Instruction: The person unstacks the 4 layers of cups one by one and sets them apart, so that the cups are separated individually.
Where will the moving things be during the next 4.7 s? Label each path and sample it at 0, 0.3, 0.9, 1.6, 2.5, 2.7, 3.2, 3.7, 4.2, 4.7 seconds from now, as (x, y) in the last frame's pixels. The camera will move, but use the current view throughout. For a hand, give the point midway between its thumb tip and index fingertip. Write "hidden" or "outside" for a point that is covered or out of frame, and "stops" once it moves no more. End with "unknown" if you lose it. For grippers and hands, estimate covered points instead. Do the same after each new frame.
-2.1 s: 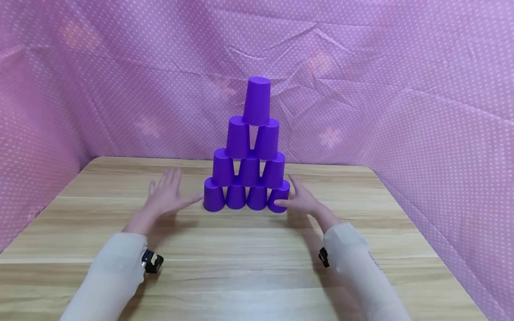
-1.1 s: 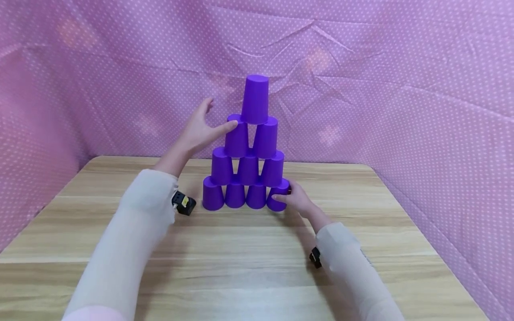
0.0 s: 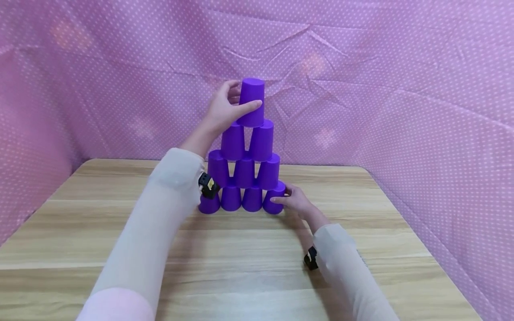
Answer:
purple plastic cup: (252, 102) (252, 103) (252, 100) (232, 88) (178, 103) (170, 112) (149, 140) (141, 160) (134, 177) (127, 186)
left hand: (245, 92) (250, 94) (251, 93) (230, 81) (173, 96) (165, 105) (145, 133) (137, 153) (129, 169) (122, 177)

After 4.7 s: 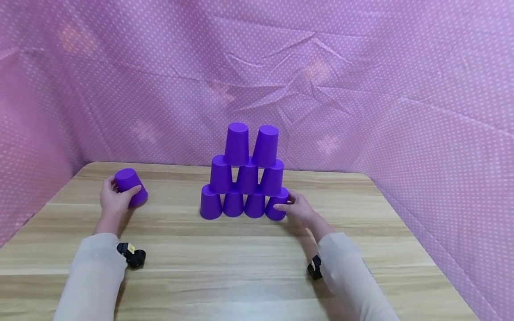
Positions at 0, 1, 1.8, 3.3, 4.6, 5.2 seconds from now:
left hand: (126, 179) (121, 181) (117, 175) (174, 133) (230, 135) (238, 137)

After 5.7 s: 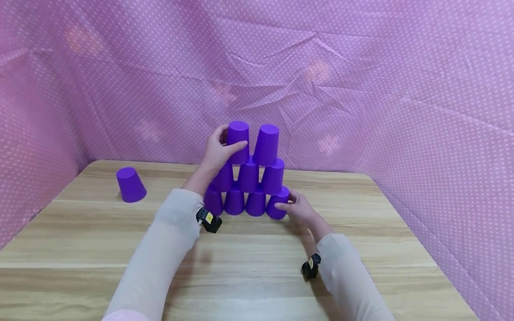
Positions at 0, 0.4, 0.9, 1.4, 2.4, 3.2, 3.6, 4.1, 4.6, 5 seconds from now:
purple plastic cup: (238, 143) (229, 137) (209, 134) (185, 144) (150, 177) (104, 193) (85, 190) (79, 187) (78, 190) (82, 196)
left hand: (236, 134) (227, 128) (206, 125) (181, 136) (146, 170) (97, 186) (76, 183) (70, 180) (70, 183) (75, 188)

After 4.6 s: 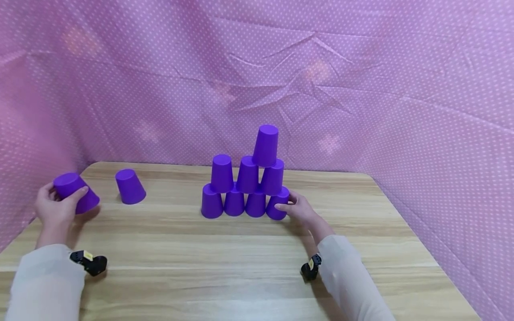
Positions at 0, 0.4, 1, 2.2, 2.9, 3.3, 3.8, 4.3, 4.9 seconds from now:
left hand: (69, 185) (74, 190) (77, 193) (65, 183) (76, 161) (92, 160) (120, 149) (152, 140) (180, 135)

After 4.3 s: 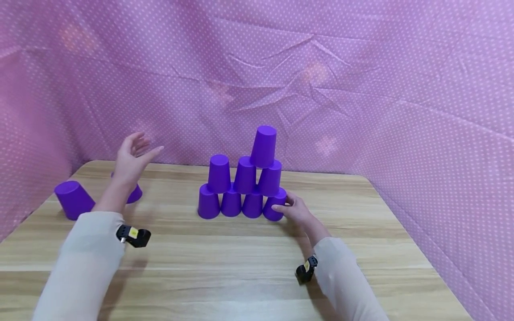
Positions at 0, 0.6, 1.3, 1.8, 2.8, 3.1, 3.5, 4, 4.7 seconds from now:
purple plastic cup: (263, 146) (263, 146) (263, 146) (263, 146) (264, 146) (264, 146) (264, 145) (255, 140) (220, 126)
left hand: (150, 140) (178, 135) (216, 133) (237, 134) (259, 137) (260, 138) (261, 139) (251, 133) (215, 121)

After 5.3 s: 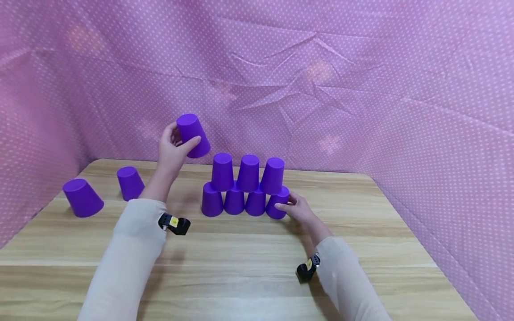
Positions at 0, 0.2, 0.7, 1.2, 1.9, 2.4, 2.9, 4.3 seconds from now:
purple plastic cup: (194, 136) (187, 143) (180, 162) (176, 172) (174, 177) stops
left hand: (187, 130) (181, 138) (175, 157) (171, 166) (170, 170) (170, 172) (169, 172) (180, 147)

